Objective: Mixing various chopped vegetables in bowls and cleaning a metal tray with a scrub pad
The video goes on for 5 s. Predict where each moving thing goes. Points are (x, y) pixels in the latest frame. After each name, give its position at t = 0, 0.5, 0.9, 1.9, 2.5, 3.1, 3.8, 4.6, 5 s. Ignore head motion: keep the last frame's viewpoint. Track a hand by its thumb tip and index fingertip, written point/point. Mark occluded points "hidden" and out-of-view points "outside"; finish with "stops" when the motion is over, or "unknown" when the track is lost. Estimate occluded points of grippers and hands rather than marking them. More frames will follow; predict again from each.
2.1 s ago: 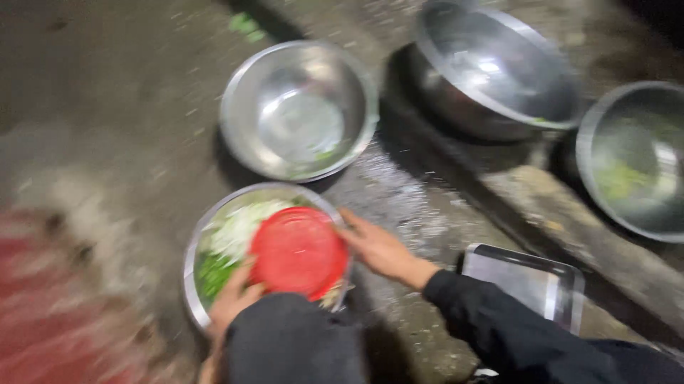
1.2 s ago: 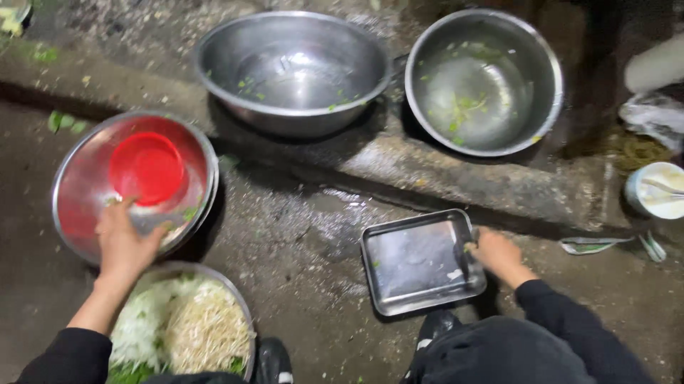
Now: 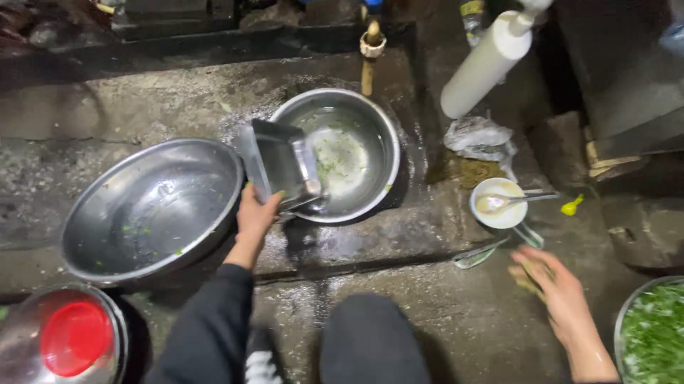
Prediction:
rectangular metal tray: (280, 165) (330, 152) (349, 158) (315, 131) (336, 149) (310, 163) (363, 102) (431, 27) (374, 72)
left hand: (280, 194)/(258, 183) (289, 176)/(281, 167) (305, 173)/(297, 168) (281, 135)/(289, 112) (314, 189)/(288, 173) (297, 96)/(260, 105) (305, 137)/(303, 117) (361, 42)/(363, 35) (326, 94)/(318, 76)
right hand: (526, 261)/(520, 250) outside/(575, 378) unknown

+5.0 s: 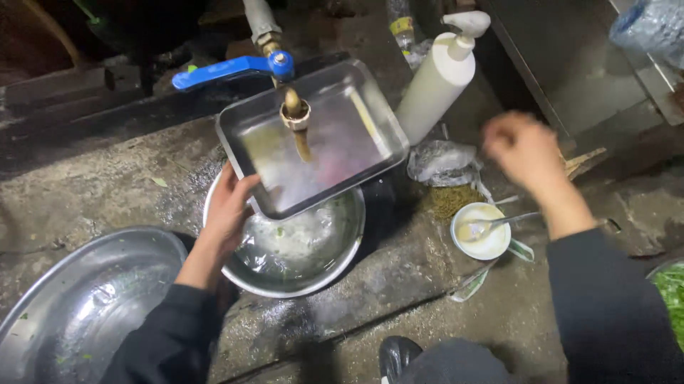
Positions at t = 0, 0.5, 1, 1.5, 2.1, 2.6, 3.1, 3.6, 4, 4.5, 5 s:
rectangular metal tray: (313, 139) (270, 226) (288, 240) (310, 259) (328, 255) (314, 250) (311, 248) (346, 261) (303, 254) (317, 260) (318, 242)
olive-brown mesh scrub pad: (453, 199) (460, 178) (507, 123) (327, 250) (351, 266) (354, 247) (364, 234) (351, 230) (347, 232) (345, 209) (366, 237)
left hand: (261, 175)/(249, 151) (217, 266)/(213, 241) (248, 281)/(224, 251) (267, 293)/(237, 260) (278, 272)/(254, 248) (271, 269)/(247, 247) (263, 267)/(240, 246) (283, 269)/(264, 244) (249, 260)/(230, 236) (269, 265)/(242, 236) (255, 260)/(216, 240)
right hand: (491, 140)/(487, 132) (476, 175)/(477, 174) (576, 79)/(545, 66) (329, 241)/(331, 236) (328, 294)/(318, 287) (340, 283)/(340, 268) (361, 254)/(357, 244) (304, 274)/(291, 262) (365, 261)/(369, 259) (352, 204)/(348, 183) (364, 246)/(378, 241)

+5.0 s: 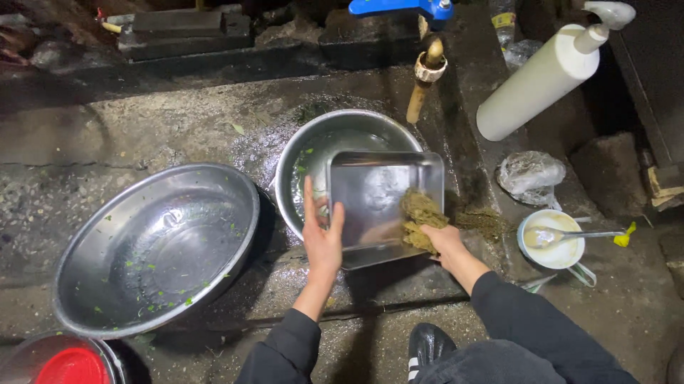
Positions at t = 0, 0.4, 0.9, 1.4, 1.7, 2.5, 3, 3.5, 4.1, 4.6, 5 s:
rectangular metal tray: (385, 208) (394, 235) (389, 248) (384, 220) (399, 252) (399, 216) (387, 203) (403, 213) (402, 201) (383, 232) (374, 227)
olive-brown mesh scrub pad: (423, 219) (418, 184) (401, 195) (426, 198) (410, 192) (428, 224) (432, 229) (447, 194) (481, 192) (424, 203) (463, 205)
left hand: (339, 202)/(306, 178) (364, 198)/(334, 166) (335, 203)/(336, 190) (324, 208)/(298, 179) (364, 225)/(369, 211) (358, 220)/(353, 207) (374, 253)/(364, 247) (385, 195)/(392, 198) (341, 192)/(350, 196) (377, 216)/(357, 227) (330, 198)/(329, 210)
right hand: (421, 227)/(433, 227) (431, 185)/(427, 171) (407, 200)/(412, 191) (439, 207)/(433, 189) (426, 183)/(410, 168) (411, 247)/(424, 246) (428, 228)/(435, 229) (449, 205)/(439, 177) (459, 193)/(457, 171) (416, 210)/(432, 188) (442, 199)/(436, 185)

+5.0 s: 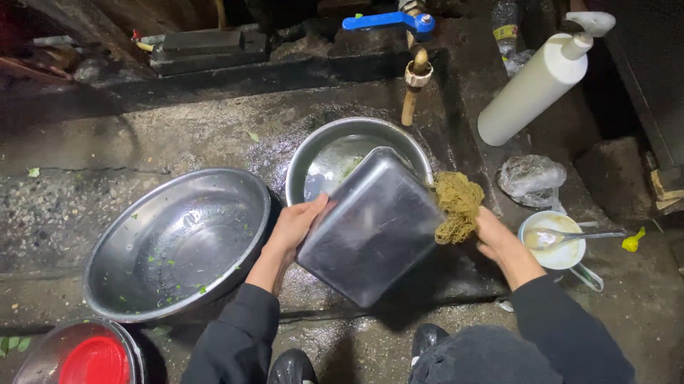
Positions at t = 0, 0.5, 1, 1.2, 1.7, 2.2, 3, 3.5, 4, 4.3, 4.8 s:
rectangular metal tray: (372, 226) (381, 205) (415, 232) (411, 223) (414, 160) (409, 138) (390, 165) (380, 158) (432, 161) (380, 191) (382, 123)
olive-brown mesh scrub pad: (456, 206) (435, 223) (423, 174) (436, 199) (527, 177) stops
blue tap lever handle: (387, 19) (387, 19) (387, 19) (387, 19) (387, 19) (398, 41) stops
left hand: (330, 197)/(331, 209) (335, 206)/(350, 218) (369, 216)/(376, 227) (360, 206)/(370, 222) (363, 162)/(383, 169) (371, 136)/(386, 147) (359, 149)/(363, 176) (339, 148)/(349, 164) (417, 118)/(391, 135) (370, 195)/(361, 193) (380, 144)/(345, 129)
right hand: (437, 200)/(433, 188) (401, 241)/(406, 219) (415, 179)/(438, 178) (426, 204)/(445, 200) (415, 57)/outside (438, 55)/(435, 32) (381, 128)/(394, 117) (418, 128)/(422, 148) (387, 152)/(388, 153) (374, 166)/(375, 167) (380, 144)/(385, 138)

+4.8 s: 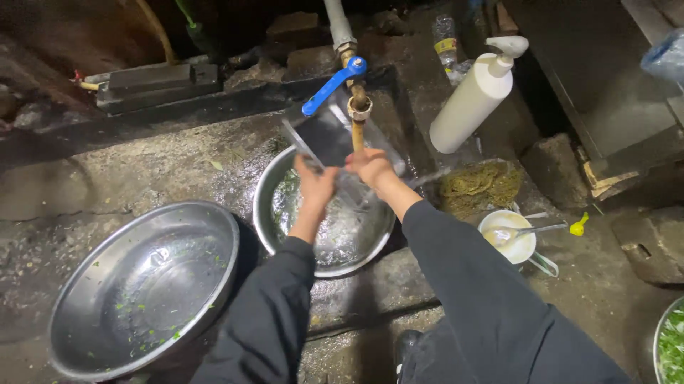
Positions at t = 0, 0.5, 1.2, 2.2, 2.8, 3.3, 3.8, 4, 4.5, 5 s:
rectangular metal tray: (342, 147) (407, 196) (378, 151) (304, 151) (395, 164) (376, 150) (364, 228) (405, 207) (311, 190) (380, 151)
left hand: (342, 168)/(307, 155) (369, 187)/(352, 182) (383, 141)/(358, 135) (306, 176)/(279, 161) (377, 155)/(358, 139) (389, 144)/(380, 116) (327, 232)/(325, 215) (367, 212)/(354, 188) (293, 198)/(258, 175) (346, 167)/(328, 150)
right hand: (344, 165)/(347, 158) (349, 168)/(353, 167) (374, 191)/(375, 171) (348, 158)/(350, 152) (367, 162)/(368, 151) (393, 154)/(380, 157) (353, 167)/(351, 150) (345, 170)/(343, 155) (347, 137)/(345, 133) (352, 166)/(349, 159)

